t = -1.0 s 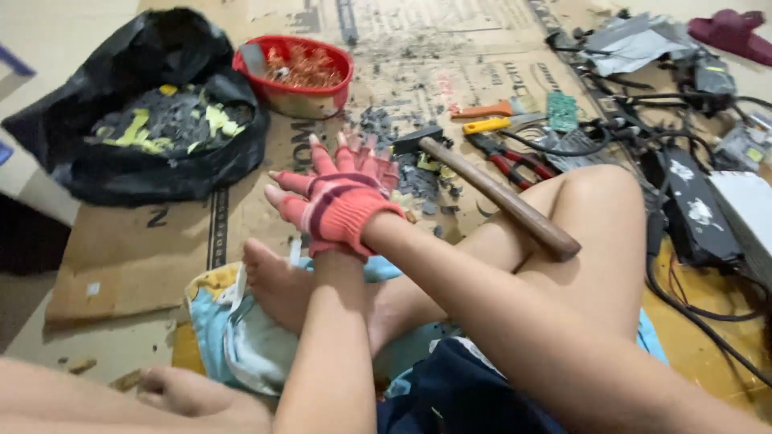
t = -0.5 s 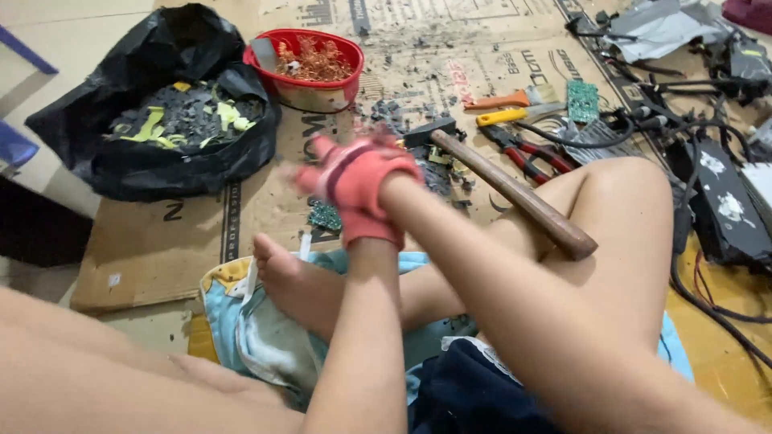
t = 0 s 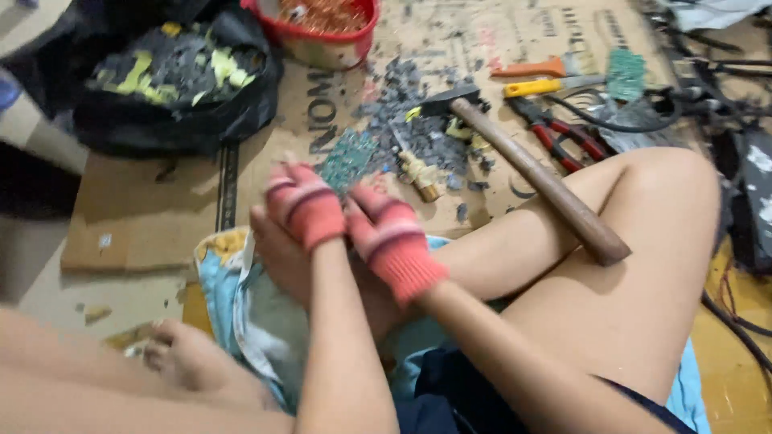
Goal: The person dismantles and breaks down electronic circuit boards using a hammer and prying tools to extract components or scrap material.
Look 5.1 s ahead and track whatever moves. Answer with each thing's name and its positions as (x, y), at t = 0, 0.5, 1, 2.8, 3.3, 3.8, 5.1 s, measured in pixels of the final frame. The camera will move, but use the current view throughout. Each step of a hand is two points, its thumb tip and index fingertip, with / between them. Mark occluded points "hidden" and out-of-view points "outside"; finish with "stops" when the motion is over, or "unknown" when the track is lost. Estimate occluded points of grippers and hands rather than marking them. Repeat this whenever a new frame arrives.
screwdriver with pale yellow handle: (416, 171) (414, 164) (407, 157) hidden hidden hidden hidden
green circuit board: (346, 160) (348, 159) (332, 154) (306, 117) (317, 140) (315, 137) (308, 124)
left hand: (297, 151)/(293, 154) (329, 177)/(298, 161) (346, 180)/(309, 161) (331, 161)/(293, 138) (354, 190)/(321, 181) (339, 189)/(326, 194) (344, 181)/(326, 188)
right hand: (342, 205)/(329, 192) (421, 185)/(424, 202) (414, 179)/(434, 158) (363, 174)/(358, 167) (365, 164)/(358, 156) (363, 171)/(356, 172) (369, 171)/(363, 166)

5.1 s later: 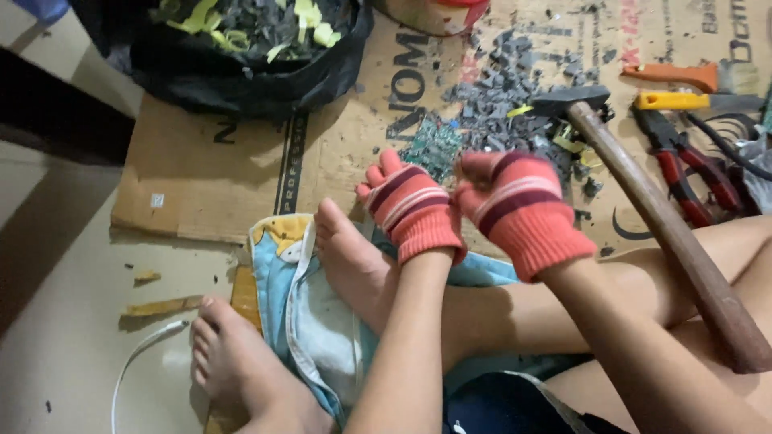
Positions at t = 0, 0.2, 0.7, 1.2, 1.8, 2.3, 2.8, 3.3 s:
screwdriver with pale yellow handle: hidden hidden hidden hidden hidden (484, 164) (460, 178) (455, 178)
left hand: (427, 188)/(404, 190) (436, 182)/(405, 186) (437, 186)/(402, 190) (433, 193)/(398, 182) (455, 200)/(414, 186) (450, 189)/(408, 178) (438, 189)/(402, 182) (437, 192)/(402, 183)
right hand: (462, 188)/(453, 176) (447, 174)/(438, 170) (455, 180)/(457, 166) (481, 167)/(474, 156) (478, 172)/(484, 165) (479, 177)/(502, 180) (467, 174)/(474, 168) (452, 198)/(465, 180)

